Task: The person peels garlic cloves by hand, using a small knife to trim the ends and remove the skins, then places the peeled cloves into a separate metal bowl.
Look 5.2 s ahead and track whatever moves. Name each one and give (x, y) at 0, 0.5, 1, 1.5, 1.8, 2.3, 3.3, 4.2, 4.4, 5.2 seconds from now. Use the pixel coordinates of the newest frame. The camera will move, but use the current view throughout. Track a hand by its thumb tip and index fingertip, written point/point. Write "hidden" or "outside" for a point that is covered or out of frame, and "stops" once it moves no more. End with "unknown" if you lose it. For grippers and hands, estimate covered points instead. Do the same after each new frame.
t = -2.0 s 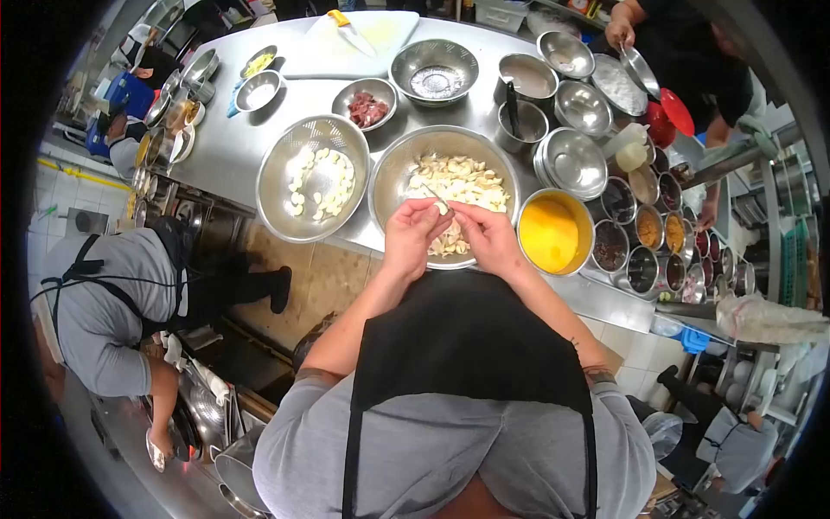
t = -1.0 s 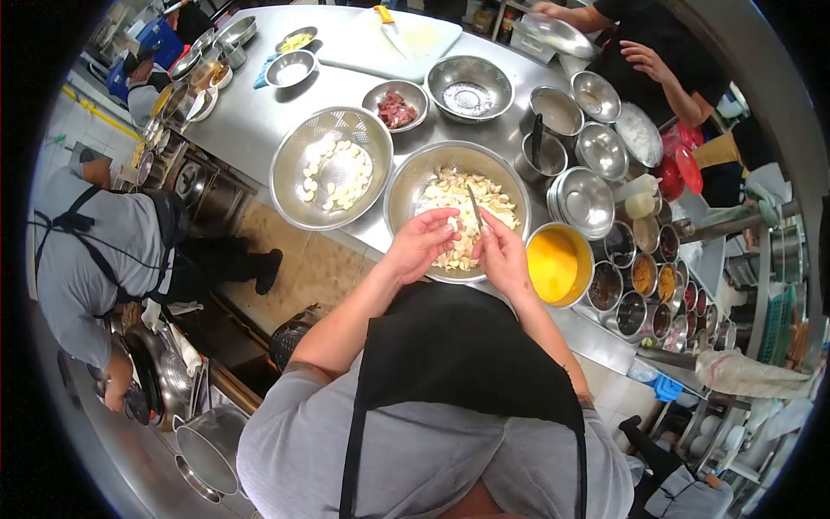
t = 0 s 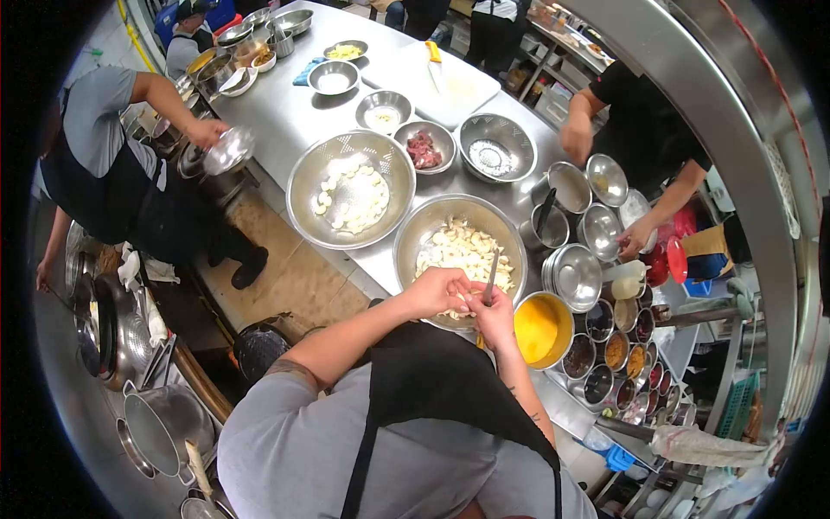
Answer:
small yellow-handled knife: (490, 285) (498, 287) (490, 284) (493, 288) (492, 293) (487, 293) (482, 285) (485, 285) (488, 281) (460, 274)
garlic clove: (469, 295) (465, 286) (371, 203) hidden hidden hidden hidden hidden hidden hidden
garlic clove: hidden hidden hidden hidden hidden (452, 271) (459, 284) (464, 282) (463, 277) (451, 276)
left hand: (466, 310)/(469, 290) (462, 289)/(465, 282) (367, 207)/(371, 197) (442, 261)/(455, 244) (443, 283)/(456, 264) (452, 279)/(459, 267) (459, 290)/(455, 285) (464, 282)/(466, 280) (468, 285)/(470, 276) (452, 281)/(457, 274)

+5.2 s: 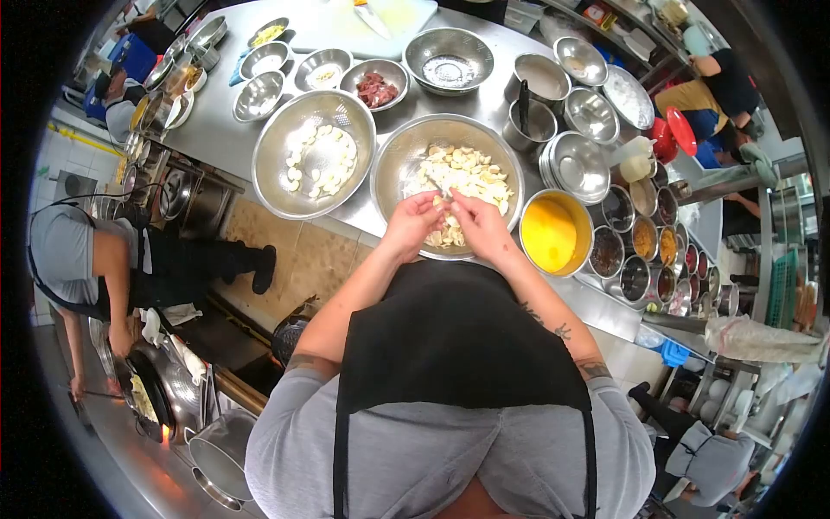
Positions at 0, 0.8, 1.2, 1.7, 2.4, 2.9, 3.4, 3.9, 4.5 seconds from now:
left hand: (441, 207)/(445, 198) (449, 221)/(445, 215) (452, 216)/(455, 206) (450, 211)/(456, 210) (450, 211)/(450, 212) (451, 210)/(454, 199) (447, 209)/(453, 200) (440, 216)/(448, 201) (438, 213)/(443, 197)
right hand: (455, 208)/(453, 193) (450, 218)/(445, 212) (459, 210)/(457, 203) (453, 210)/(449, 202) (458, 202)/(457, 209) (456, 200)/(454, 206) (450, 204)/(450, 212) (445, 200)/(441, 201) (466, 187)/(460, 193)

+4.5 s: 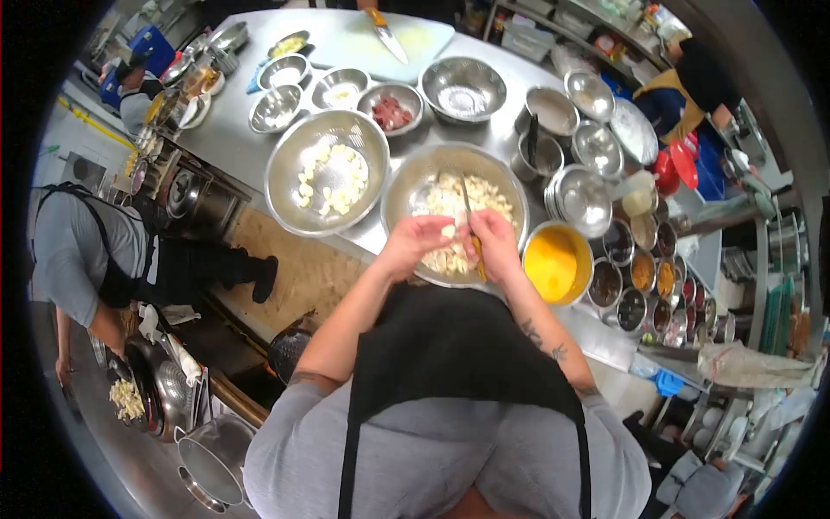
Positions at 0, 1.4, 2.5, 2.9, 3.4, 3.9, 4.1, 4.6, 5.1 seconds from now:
small yellow-handled knife: (471, 227) (458, 226) (453, 221) (468, 221) (463, 226) (470, 227) (475, 225) (469, 233) (465, 220)
garlic clove: (449, 231) (450, 225) (448, 225) (440, 220) (431, 213) (439, 218) (437, 216) (439, 218) (442, 210)
left hand: (447, 240)/(452, 225) (449, 227)/(446, 223) (448, 230)/(451, 221) (441, 228)/(442, 214) (427, 219)/(435, 207) (437, 225)/(442, 212) (436, 225)/(440, 212) (438, 224)/(445, 215) (435, 212)/(442, 209)
right hand: (475, 217)/(468, 223) (462, 232)/(454, 227) (461, 227)/(453, 223) (474, 224)/(473, 247) (468, 234)/(468, 234) (472, 241)/(470, 223) (476, 236)/(472, 237) (469, 239)/(471, 228) (461, 241)/(464, 225)

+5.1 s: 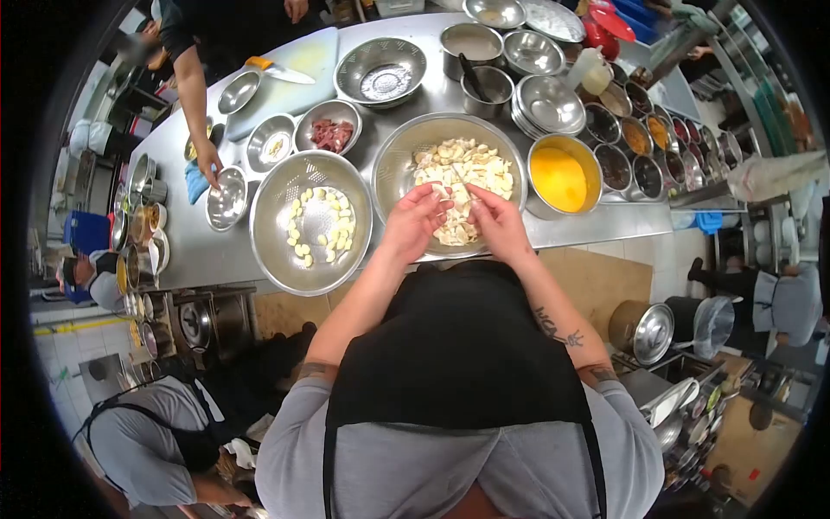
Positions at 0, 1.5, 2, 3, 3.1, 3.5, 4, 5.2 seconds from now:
small yellow-handled knife: (464, 186) (444, 182) (442, 191) (434, 204) (431, 202) (449, 195) (430, 197) (462, 189)
garlic clove: (438, 189) (433, 195) (436, 192) (428, 198) (429, 201) (436, 206) (436, 199) (425, 202)
right hand: (473, 207)/(466, 190) (454, 198)/(445, 190) (454, 207)/(444, 188) (447, 220)/(436, 197) (449, 220)/(436, 198) (457, 207)/(448, 190) (449, 216)/(439, 193) (468, 203)/(460, 196)

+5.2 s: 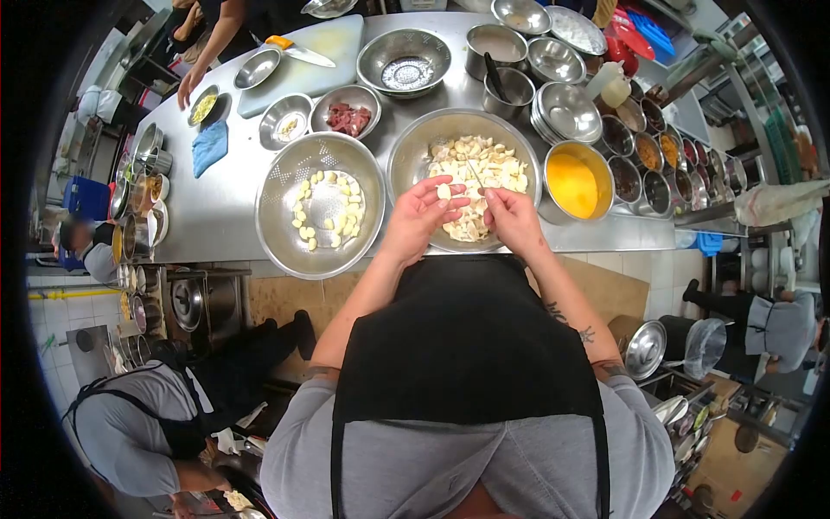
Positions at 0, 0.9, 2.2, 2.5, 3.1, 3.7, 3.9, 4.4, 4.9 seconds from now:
small yellow-handled knife: (480, 184) (468, 196) (453, 191) (455, 188) (465, 194) (460, 181) (464, 180) (486, 184) (483, 181)
garlic clove: (444, 192) (456, 197) (452, 188) (455, 186) (453, 190) (459, 194) (462, 194) (450, 189) (371, 188)
left hand: (448, 200)/(451, 177) (455, 202)/(457, 188) (448, 194)/(452, 181) (451, 195)/(455, 181) (452, 195)/(457, 181) (460, 205)/(462, 187) (463, 205)/(466, 186) (443, 200)/(459, 180) (379, 192)/(376, 183)
right hand: (485, 198)/(477, 191) (474, 211)/(465, 196) (468, 209)/(462, 186) (469, 207)/(464, 185) (473, 204)/(463, 195) (477, 200)/(469, 190) (480, 195)/(472, 185) (488, 198)/(483, 190) (489, 194)/(487, 182)

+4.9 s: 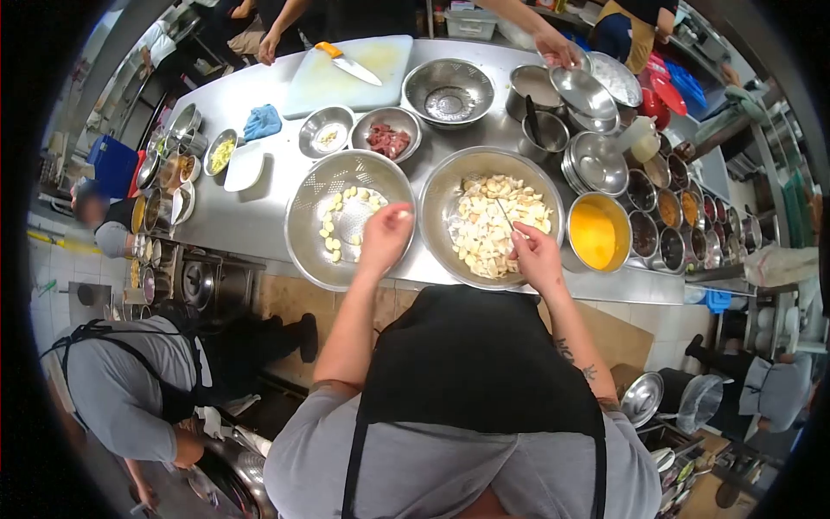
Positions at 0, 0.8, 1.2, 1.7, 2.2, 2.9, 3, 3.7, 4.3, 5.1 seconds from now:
small yellow-handled knife: (510, 223) (520, 223) (517, 226) (500, 221) (491, 234) (497, 235) (497, 235) (494, 230) (509, 217) (484, 227)
garlic clove: hidden hidden (479, 220) (487, 221) (492, 239) (493, 242) (492, 241) (486, 239) (489, 237) (486, 227)
left hand: (411, 219)/(409, 210) (479, 242)/(488, 233) (480, 228)/(484, 218) (481, 222)/(490, 216) (493, 242)/(496, 245) (494, 247)/(499, 243) (490, 245)/(496, 239) (483, 247)/(489, 234) (485, 242)/(492, 229) (480, 228)/(487, 219)
right hand: (514, 236)/(513, 224) (523, 233)/(518, 221) (520, 232)/(515, 222) (508, 239)/(505, 218) (503, 253)/(500, 236) (502, 249)/(497, 247) (504, 249)/(499, 250) (500, 239)/(495, 239) (513, 227)/(507, 221) (496, 248)/(494, 224)

